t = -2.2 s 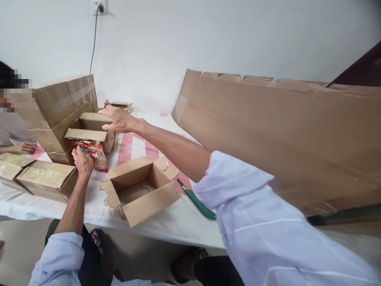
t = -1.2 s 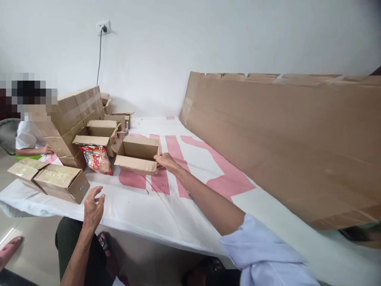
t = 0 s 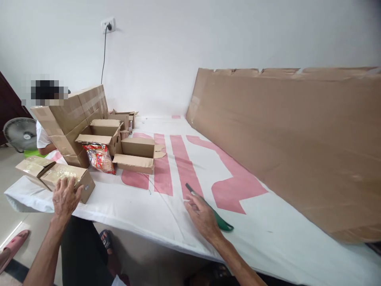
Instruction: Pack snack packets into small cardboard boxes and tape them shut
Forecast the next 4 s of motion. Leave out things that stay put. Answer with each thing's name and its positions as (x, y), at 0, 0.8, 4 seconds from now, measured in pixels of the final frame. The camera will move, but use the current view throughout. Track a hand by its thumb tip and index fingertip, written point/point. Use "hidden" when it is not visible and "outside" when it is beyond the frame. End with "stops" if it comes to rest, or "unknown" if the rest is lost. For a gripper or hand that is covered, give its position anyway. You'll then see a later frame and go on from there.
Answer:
empty open cardboard box: (136, 156) (136, 156) (113, 144)
small taped cardboard box: (70, 182) (144, 198) (144, 198)
left hand: (81, 185)/(76, 178) (110, 172)/(105, 160) (111, 132)/(109, 132)
right hand: (185, 201)/(183, 197) (169, 224)/(176, 197) (125, 159)/(127, 157)

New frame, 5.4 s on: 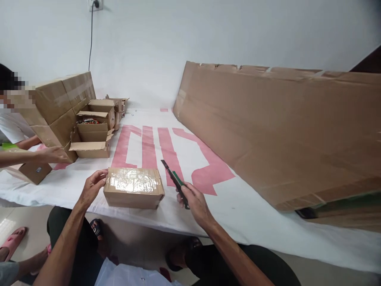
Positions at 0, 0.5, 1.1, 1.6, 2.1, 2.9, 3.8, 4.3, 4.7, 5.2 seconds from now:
small taped cardboard box: (134, 188) (134, 188) (135, 184) (134, 183) (134, 183) (133, 184) (126, 189) stops
green utility knife: (177, 183) (163, 175) (161, 164) (161, 166) (153, 164) (133, 162) (127, 154) (135, 160) (137, 160) (143, 162)
left hand: (109, 179)/(109, 174) (112, 181)/(107, 178) (114, 176)/(114, 176) (113, 174)/(114, 174) (111, 179)/(115, 175) (111, 181)/(115, 176) (66, 168)/(64, 166) unknown
right hand: (179, 185)/(175, 188) (164, 181)/(161, 177) (162, 171)/(159, 167) (161, 173)/(159, 167) (158, 166)/(156, 168) (135, 161)/(135, 165) (127, 155)/(132, 158) (136, 160)/(139, 166) (138, 162)/(142, 166) (145, 165)/(147, 167)

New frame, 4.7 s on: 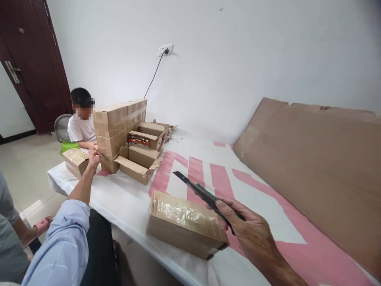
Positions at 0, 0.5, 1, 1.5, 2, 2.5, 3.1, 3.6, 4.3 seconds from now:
green utility knife: (207, 196) (214, 202) (214, 205) (210, 211) (200, 213) (195, 212) (197, 213) (197, 212) (191, 208)
left hand: (104, 156)/(101, 155) (152, 204)/(155, 203) (154, 205)/(157, 198) (159, 203)/(157, 202) (161, 206)/(162, 201) (158, 205)/(163, 203) (156, 202)/(162, 203) (159, 203)/(162, 204) (160, 208)/(161, 205)
right hand: (213, 200)/(212, 205) (218, 207)/(216, 209) (226, 209)/(217, 212) (220, 216)/(213, 217) (206, 214)/(199, 213) (202, 215)/(196, 215) (203, 216)/(198, 216) (204, 216)/(198, 216) (196, 210)/(191, 210)

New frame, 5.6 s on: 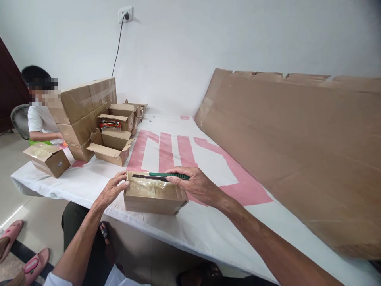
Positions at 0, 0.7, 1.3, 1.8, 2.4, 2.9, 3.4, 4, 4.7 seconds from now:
green utility knife: (161, 176) (156, 173) (148, 173) (151, 172) (175, 173) (216, 175) (202, 202) (173, 186) (158, 185)
left hand: (130, 184)/(136, 180) (129, 189)/(134, 181) (129, 191)/(135, 179) (129, 190)/(136, 178) (131, 190)/(138, 178) (132, 190)/(137, 180) (133, 191)/(141, 181) (131, 201)/(141, 185) (129, 204)/(141, 186)
right hand: (167, 177)/(163, 178) (161, 174)/(157, 178) (153, 173)/(149, 177) (154, 173)/(154, 179) (178, 172)/(180, 179) (222, 174)/(220, 179) (208, 210)/(203, 202) (181, 188)/(171, 188) (163, 186)/(160, 188)

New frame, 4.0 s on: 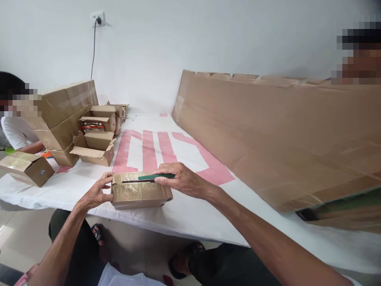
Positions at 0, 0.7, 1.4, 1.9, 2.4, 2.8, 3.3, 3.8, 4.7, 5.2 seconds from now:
small taped cardboard box: (141, 190) (140, 191) (150, 192) (156, 193) (155, 191) (154, 190) (155, 190) (155, 190) (151, 189) (145, 192)
green utility knife: (149, 178) (138, 179) (157, 181) (169, 186) (184, 180) (163, 177) (161, 179) (204, 173) hidden hidden
left hand: (116, 198)/(124, 182) (115, 202)/(124, 183) (122, 202)/(133, 185) (129, 202)/(138, 186) (127, 200)/(137, 183) (127, 201)/(137, 183) (128, 199)/(137, 182) (127, 194)/(136, 179) (130, 198)/(128, 164) (126, 197)/(127, 169)
right hand: (155, 179)/(148, 181) (141, 179)/(140, 182) (162, 181)/(157, 185) (177, 185)/(168, 186) (190, 181)/(181, 182) (169, 177)/(162, 179) (168, 177)/(162, 179) (210, 174)/(201, 175) (159, 180)/(157, 162) (153, 183)/(156, 167)

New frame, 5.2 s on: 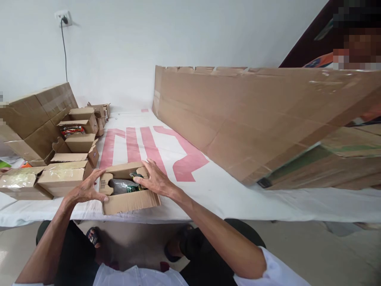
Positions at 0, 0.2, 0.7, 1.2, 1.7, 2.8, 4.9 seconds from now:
small taped cardboard box: (129, 189) (127, 188) (131, 185) (128, 186) (130, 186) (135, 187) (142, 199)
green and clear snack packet: (126, 185) (126, 185) (126, 185) (126, 185) (126, 185) (129, 188) (127, 151)
left hand: (109, 198)/(110, 170) (113, 189)/(110, 170) (112, 186)/(119, 185) (102, 183)/(102, 185) (119, 203)/(109, 170) (126, 201)/(112, 172) (109, 133)/(113, 138)
right hand: (135, 179)/(138, 163) (139, 183)/(136, 167) (157, 173)/(151, 163) (145, 190)/(149, 191) (145, 198)/(152, 198) (137, 182)/(138, 187) (134, 164)/(129, 158)

